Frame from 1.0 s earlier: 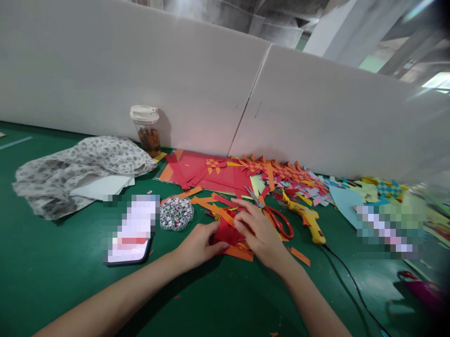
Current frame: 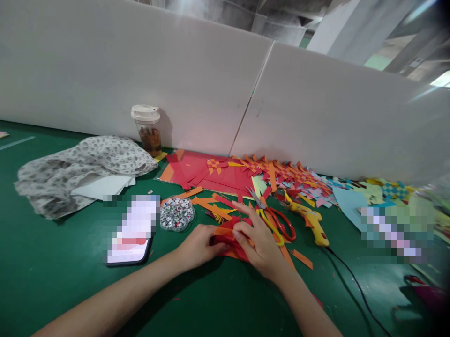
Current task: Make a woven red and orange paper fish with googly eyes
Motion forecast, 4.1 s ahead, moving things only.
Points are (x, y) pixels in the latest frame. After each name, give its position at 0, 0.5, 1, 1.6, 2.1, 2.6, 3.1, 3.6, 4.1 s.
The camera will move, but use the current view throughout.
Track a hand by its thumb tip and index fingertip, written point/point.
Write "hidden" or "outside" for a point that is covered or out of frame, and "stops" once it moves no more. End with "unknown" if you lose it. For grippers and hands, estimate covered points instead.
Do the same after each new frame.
red and orange woven paper piece: (229, 238) (227, 232) (229, 227) (229, 226) (231, 229) (228, 221) (234, 217) (234, 217) (240, 222)
left hand: (226, 246)/(228, 249) (230, 248)/(228, 239) (230, 244)/(219, 207) (231, 243)/(231, 222) (233, 246)/(233, 221) (229, 238)/(217, 201) (227, 236)/(212, 197) (224, 232)/(216, 203) (223, 227)/(221, 210)
right hand: (238, 232)/(236, 239) (239, 230)/(236, 233) (243, 235)/(240, 240) (244, 240)/(249, 208) (236, 248)/(243, 215) (236, 242)/(240, 215) (238, 232)/(247, 213) (236, 237)/(246, 213) (235, 236)/(242, 218)

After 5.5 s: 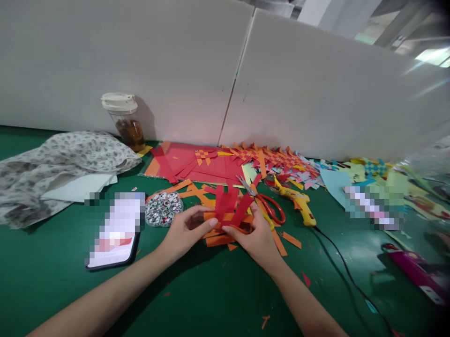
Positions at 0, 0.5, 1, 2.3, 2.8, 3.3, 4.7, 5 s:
red and orange woven paper piece: (229, 210) (224, 211) (224, 211) (222, 211) (216, 207) (214, 205) (216, 201) (227, 216)
left hand: (214, 221)/(215, 213) (219, 231)/(215, 213) (218, 230)/(213, 209) (220, 231)/(215, 210) (218, 225)/(208, 206) (217, 222)/(209, 208) (205, 214)/(207, 190) (203, 221)/(224, 206)
right hand: (226, 225)/(237, 201) (221, 229)/(231, 206) (233, 222)/(240, 197) (226, 223)/(237, 203) (239, 215)/(246, 199) (237, 216)/(246, 199) (233, 229)/(226, 234) (211, 243)/(211, 224)

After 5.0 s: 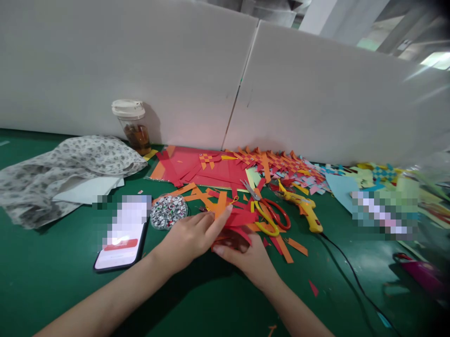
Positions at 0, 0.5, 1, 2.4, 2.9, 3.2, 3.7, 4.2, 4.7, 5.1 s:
red and orange woven paper piece: (232, 221) (237, 219) (236, 214) (218, 234) (217, 233) (216, 234) (212, 236) (211, 236) (211, 238) (214, 242)
folded orange paper strip: hidden hidden hidden (215, 239) (217, 241) (220, 242) (238, 230) stops
left hand: (208, 225)/(229, 210) (217, 231)/(239, 215) (226, 223)/(222, 215) (210, 230)/(209, 229) (212, 246)/(212, 227) (216, 234)/(217, 216) (214, 218)/(217, 214) (215, 219)/(217, 213) (218, 216)/(219, 212) (220, 220)/(217, 224)
right hand: (216, 248)/(216, 229) (231, 227)/(231, 222) (243, 221)/(244, 219) (233, 227)/(235, 214) (233, 231)/(229, 227) (219, 251)/(219, 232) (227, 239)/(231, 234) stops

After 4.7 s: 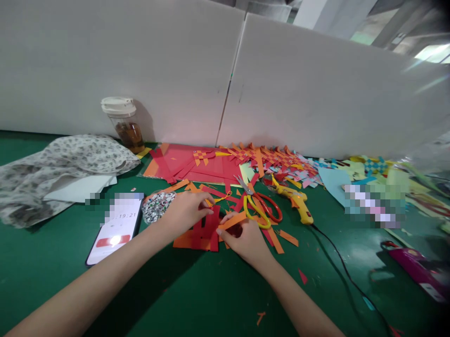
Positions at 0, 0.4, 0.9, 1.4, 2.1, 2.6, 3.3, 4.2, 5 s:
red and orange woven paper piece: (204, 231) (206, 234) (203, 229) (201, 230) (206, 223) (204, 223) (213, 238) (211, 239) (208, 246)
folded orange paper strip: (233, 221) (233, 220) (225, 224) (202, 220) (222, 225) (221, 228) (220, 246) (220, 246) hidden
left hand: (210, 210)/(211, 206) (211, 214)/(208, 217) (210, 264)/(205, 265) (212, 268)/(208, 269) (190, 237)/(205, 218) (199, 241)/(204, 223) (196, 253)/(213, 245) (198, 253)/(211, 244) (196, 234)/(198, 225)
right hand: (220, 230)/(223, 226) (219, 229)/(223, 225) (216, 230)/(222, 226) (215, 233)/(209, 214) (221, 227)/(216, 220) (215, 226)/(214, 217) (212, 225)/(216, 209) (204, 231)/(208, 216) (204, 226)/(208, 221)

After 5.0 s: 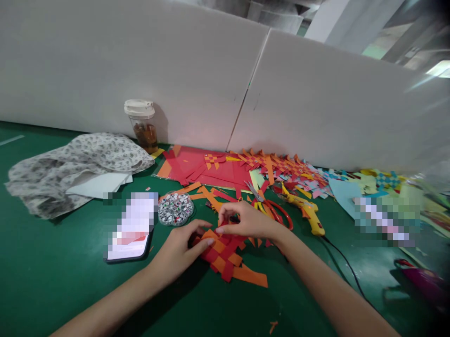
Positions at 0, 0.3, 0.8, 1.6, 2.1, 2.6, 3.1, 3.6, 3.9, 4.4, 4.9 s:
red and orange woven paper piece: (223, 252) (226, 254) (219, 242) (217, 235) (217, 239) (215, 238) (212, 241) (214, 243) (222, 250) (224, 253) (217, 224)
left hand: (211, 238)/(212, 230) (211, 237)/(212, 240) (205, 227)/(208, 223) (204, 234)/(206, 222) (205, 242)/(208, 231) (209, 242)/(213, 230) (211, 233)/(208, 239) (210, 229)/(209, 227) (214, 244)/(212, 235) (215, 252)/(208, 254) (211, 227)/(203, 229)
right hand: (219, 232)/(223, 226) (225, 234)/(226, 229) (226, 236)/(219, 230) (227, 242)/(231, 217) (235, 239)/(225, 230) (227, 243)/(221, 234) (229, 241)/(224, 239) (227, 240)/(231, 220) (233, 239)/(234, 224) (236, 232)/(241, 213) (234, 230)/(239, 210)

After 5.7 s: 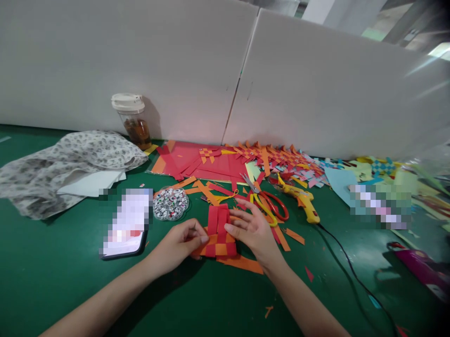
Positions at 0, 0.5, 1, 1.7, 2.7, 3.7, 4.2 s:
red and orange woven paper piece: (219, 236) (222, 240) (224, 243) (227, 248) (220, 234) (195, 199) (195, 198)
long orange paper strip: (243, 264) (243, 264) (243, 264) (243, 264) (243, 264) (230, 240) (250, 198)
left hand: (211, 236)/(203, 241) (212, 243)/(205, 246) (212, 247)/(206, 249) (215, 252)/(207, 254) (211, 239)/(205, 238) (191, 210)/(185, 209) (192, 210)/(185, 210)
right hand: (228, 227)/(237, 202) (223, 228)/(230, 209) (225, 223)/(231, 208) (218, 235)/(226, 208) (236, 216)/(244, 200) (238, 245)/(248, 239) (254, 206)/(251, 208)

